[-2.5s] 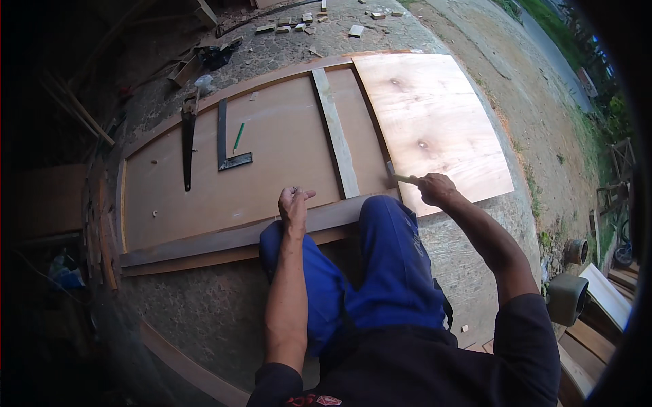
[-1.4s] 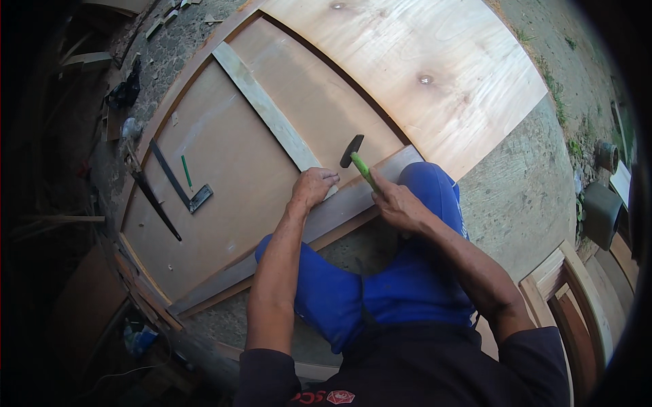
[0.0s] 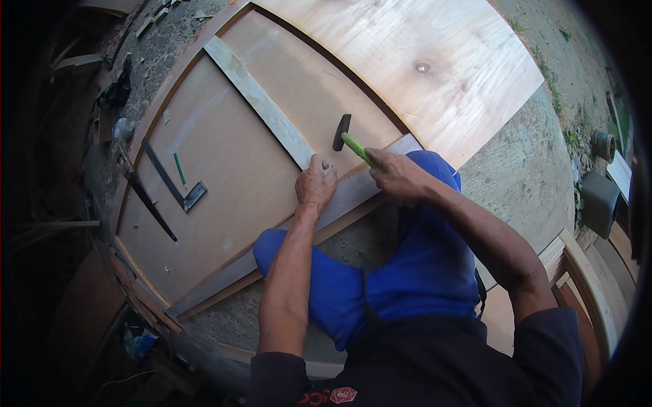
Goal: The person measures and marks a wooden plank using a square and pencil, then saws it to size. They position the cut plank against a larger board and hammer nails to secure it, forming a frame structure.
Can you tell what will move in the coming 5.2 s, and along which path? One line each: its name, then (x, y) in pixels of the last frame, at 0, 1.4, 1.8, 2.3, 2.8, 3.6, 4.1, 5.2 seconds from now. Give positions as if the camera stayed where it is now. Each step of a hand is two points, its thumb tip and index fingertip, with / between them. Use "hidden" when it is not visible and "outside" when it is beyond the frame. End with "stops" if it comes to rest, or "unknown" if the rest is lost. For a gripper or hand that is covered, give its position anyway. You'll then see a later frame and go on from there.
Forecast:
hammer with green handle: (352, 143) (346, 112) (347, 157) (355, 72) (345, 152) (327, 127) (258, 163) (287, 180)
left hand: (335, 169)/(323, 166) (333, 183)/(319, 185) (336, 186)/(323, 186) (335, 186)/(322, 188) (335, 186)/(322, 187) (330, 179)/(316, 188) (269, 176)/(303, 171) (325, 172)/(336, 168)
right hand: (375, 172)/(369, 161) (367, 136)/(359, 124) (360, 168)/(342, 154) (369, 132)/(362, 114) (372, 162)/(361, 146) (359, 165)/(347, 149) (290, 195)/(299, 187) (319, 172)/(295, 168)

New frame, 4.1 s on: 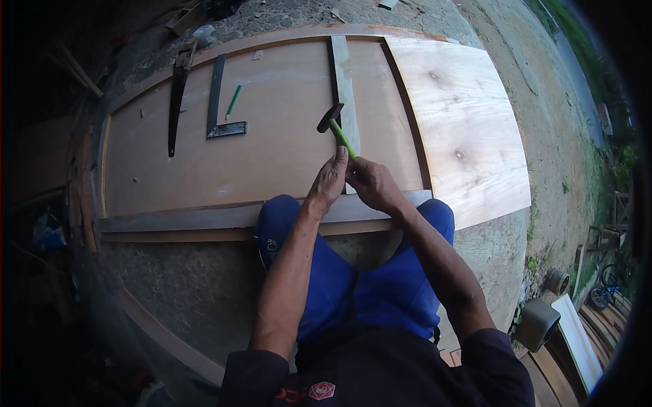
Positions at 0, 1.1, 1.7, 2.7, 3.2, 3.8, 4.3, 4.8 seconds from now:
hammer with green handle: (339, 134) (334, 165) (326, 174) (335, 166) (336, 164) (378, 182) (378, 184) (340, 158)
left hand: (342, 147)/(355, 165) (347, 186)/(355, 189) (350, 187)/(357, 190) (361, 190)/(353, 190) (361, 191)/(354, 188) (352, 194)/(334, 196) stops
right hand: (346, 171)/(352, 171) (369, 172)/(349, 160) (361, 162)/(343, 167) (364, 165)/(343, 159) (365, 163)/(348, 159) (393, 190)/(399, 186) (386, 190)/(397, 187) (368, 166)/(355, 155)

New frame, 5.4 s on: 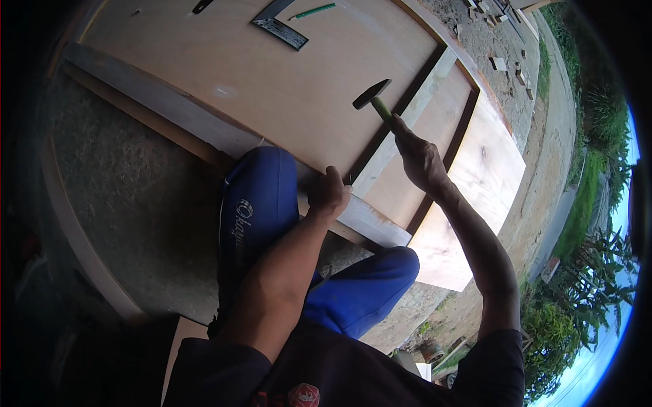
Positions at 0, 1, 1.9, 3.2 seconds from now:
hammer with green handle: (381, 107) (361, 165) (369, 146) (378, 184)
right hand: (397, 146)/(386, 125) (388, 177)/(379, 154) (392, 172)/(387, 146) (372, 212)/(377, 195)

